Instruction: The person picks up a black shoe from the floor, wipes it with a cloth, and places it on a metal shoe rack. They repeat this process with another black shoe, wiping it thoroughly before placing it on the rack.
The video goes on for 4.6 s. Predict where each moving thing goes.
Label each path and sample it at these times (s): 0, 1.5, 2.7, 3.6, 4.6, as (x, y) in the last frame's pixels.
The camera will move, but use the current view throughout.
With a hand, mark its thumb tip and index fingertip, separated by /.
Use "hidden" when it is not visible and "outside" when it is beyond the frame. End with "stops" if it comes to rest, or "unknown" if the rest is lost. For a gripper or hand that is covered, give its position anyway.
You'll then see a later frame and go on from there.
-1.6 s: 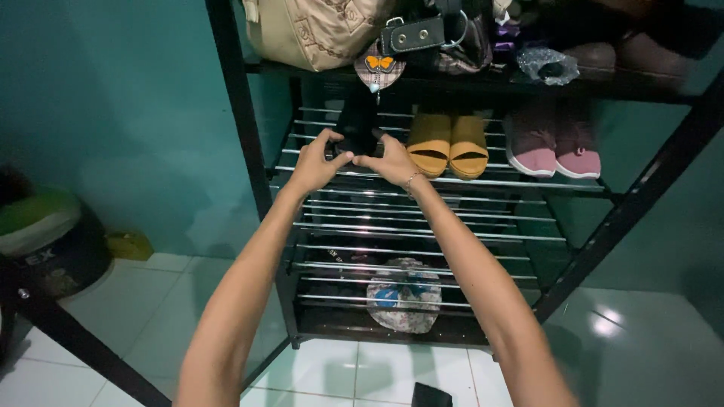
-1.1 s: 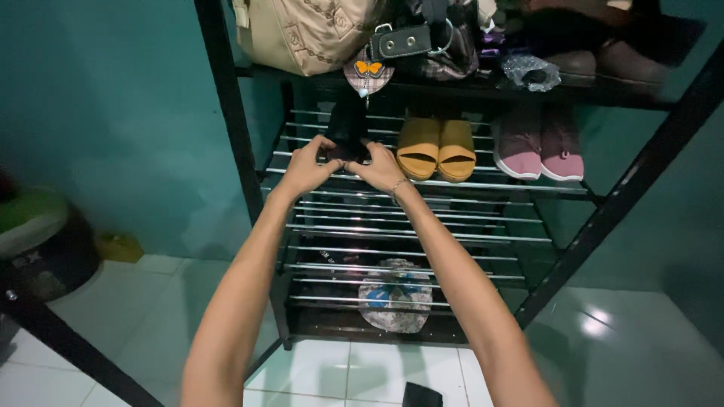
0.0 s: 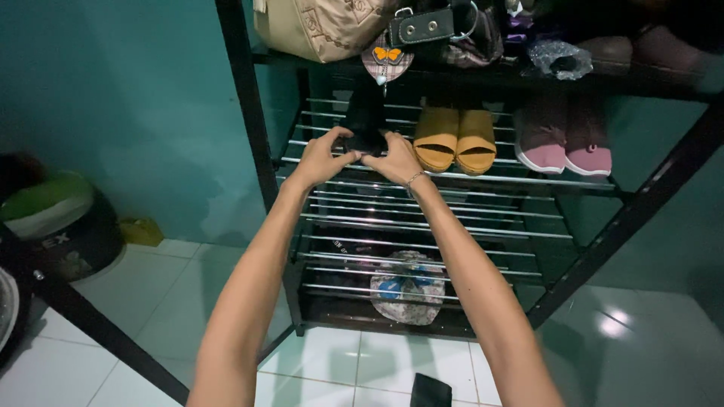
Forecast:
left hand: (361, 155)/(354, 135) (443, 175)/(419, 134) (359, 148)/(347, 134) (355, 165)/(349, 133) (357, 162)/(352, 134)
right hand: (360, 160)/(375, 143) (452, 174)/(474, 143) (361, 157)/(382, 140) (359, 169)/(378, 142) (361, 167)/(378, 142)

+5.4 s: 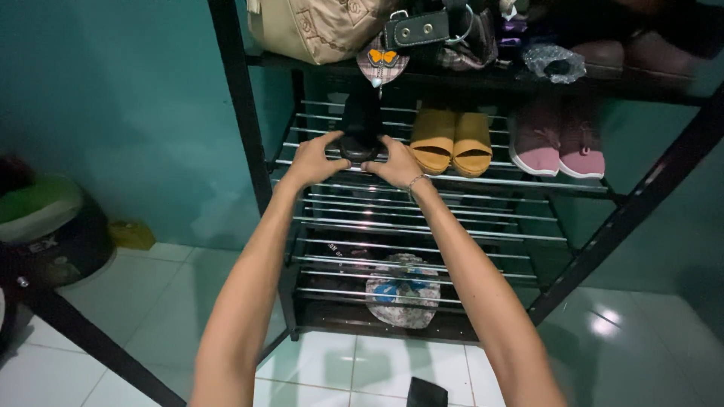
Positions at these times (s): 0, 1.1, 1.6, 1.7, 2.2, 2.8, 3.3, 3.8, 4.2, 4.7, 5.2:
black shoe: (361, 129) (338, 136) (338, 136) (338, 136) (338, 136) (338, 136) (338, 136) (338, 136) (338, 136) (338, 136) hidden
left hand: (351, 163)/(344, 134) (371, 166)/(379, 139) (431, 176)/(406, 136) (434, 175)/(407, 136) (429, 175)/(407, 134) (438, 236)/(430, 165) (508, 223)/(423, 92) (294, 173)/(255, 30) outside unknown
right hand: (358, 166)/(372, 142) (423, 158)/(420, 149) (441, 173)/(465, 140) (442, 174)/(466, 142) (447, 172)/(471, 140) (534, 206)/(545, 188) (613, 237)/(607, 192) (548, 214)/(548, 149) (416, 173)/(403, 146) (82, 120)/(77, 78) outside

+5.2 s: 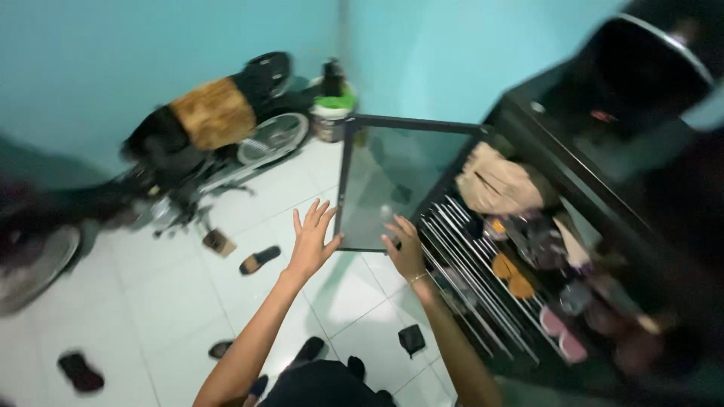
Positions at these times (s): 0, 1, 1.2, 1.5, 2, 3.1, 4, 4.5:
left hand: (342, 238)/(336, 211) (242, 384)/(207, 373) outside outside outside outside outside outside
right hand: (383, 237)/(385, 225) (268, 324)/(257, 315) (239, 356)/(227, 346) outside/(177, 405) outside outside outside outside

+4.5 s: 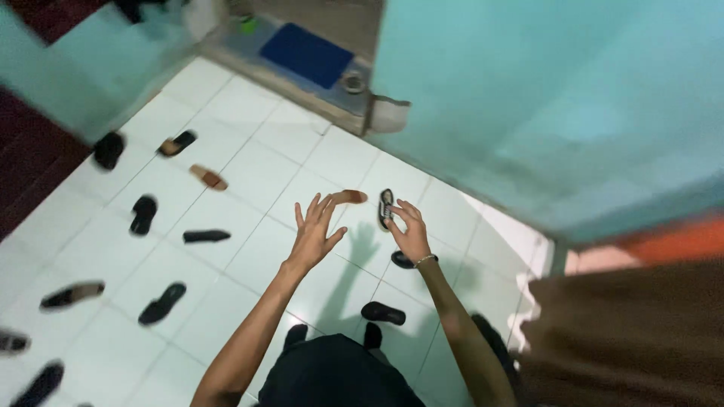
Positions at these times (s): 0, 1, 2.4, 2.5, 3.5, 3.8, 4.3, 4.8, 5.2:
left hand: (347, 230)/(337, 201) (229, 295)/(195, 277) outside outside outside outside outside outside outside
right hand: (386, 221)/(388, 207) (266, 242)/(258, 229) (126, 346)/(111, 336) (114, 348)/(100, 338) outside outside outside outside (29, 326)/(10, 322)

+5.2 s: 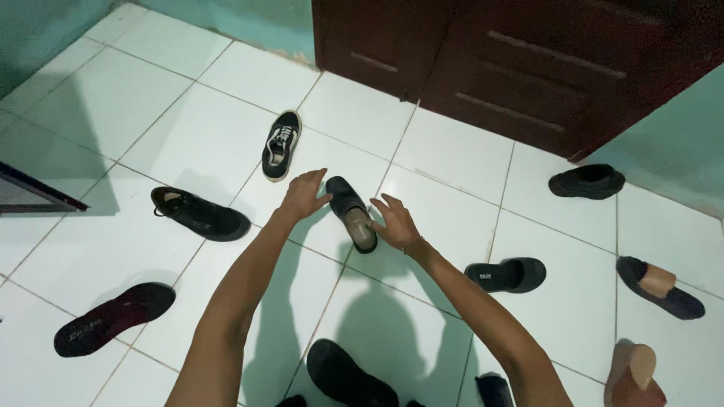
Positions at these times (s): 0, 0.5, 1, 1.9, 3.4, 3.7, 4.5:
black leather mule with tan insole: (352, 214) (344, 213) (350, 215) (400, 140) hidden hidden hidden
left hand: (332, 194)/(328, 169) (337, 200)/(326, 183) (328, 194)/(317, 185) (302, 168)/(286, 167) unknown
right hand: (370, 221)/(370, 199) (347, 257)/(363, 228) (364, 257)/(378, 221) (474, 171)/(482, 153) unknown

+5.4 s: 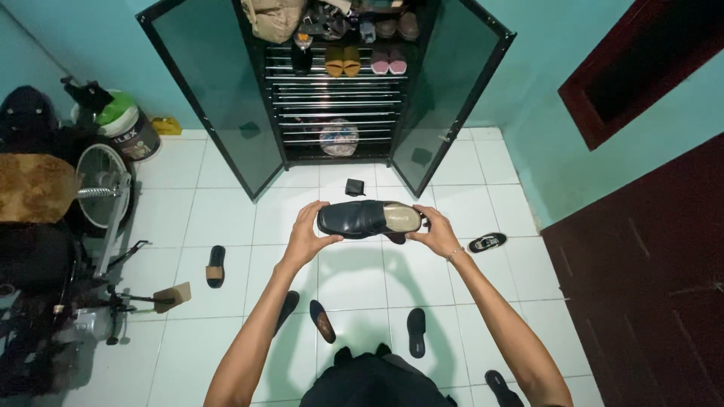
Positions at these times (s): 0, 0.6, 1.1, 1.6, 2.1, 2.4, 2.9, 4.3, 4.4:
black leather mule with tan insole: (368, 218) (369, 170) (363, 133) (345, 115) (337, 123) (339, 135) (339, 153) (338, 166) (336, 166)
black folded cloth: (355, 188) (355, 188) (355, 188) (355, 188) (355, 188) (355, 188) (355, 188) (351, 153) (345, 155)
left hand: (341, 240)/(329, 205) (345, 185)/(328, 160) (349, 142)/(325, 131) (326, 128)/(311, 102) (322, 136)/(311, 114) (325, 148)/(317, 131) (325, 167)/(322, 149) (328, 172)/(329, 165) (327, 173)/(329, 165)
right hand: (407, 238)/(414, 206) (407, 181)/(416, 158) (400, 140)/(406, 125) (378, 130)/(377, 105) (365, 134)/(363, 111) (365, 139)/(364, 121) (362, 155)/(362, 138) (354, 162)/(350, 155) (347, 165)/(342, 158)

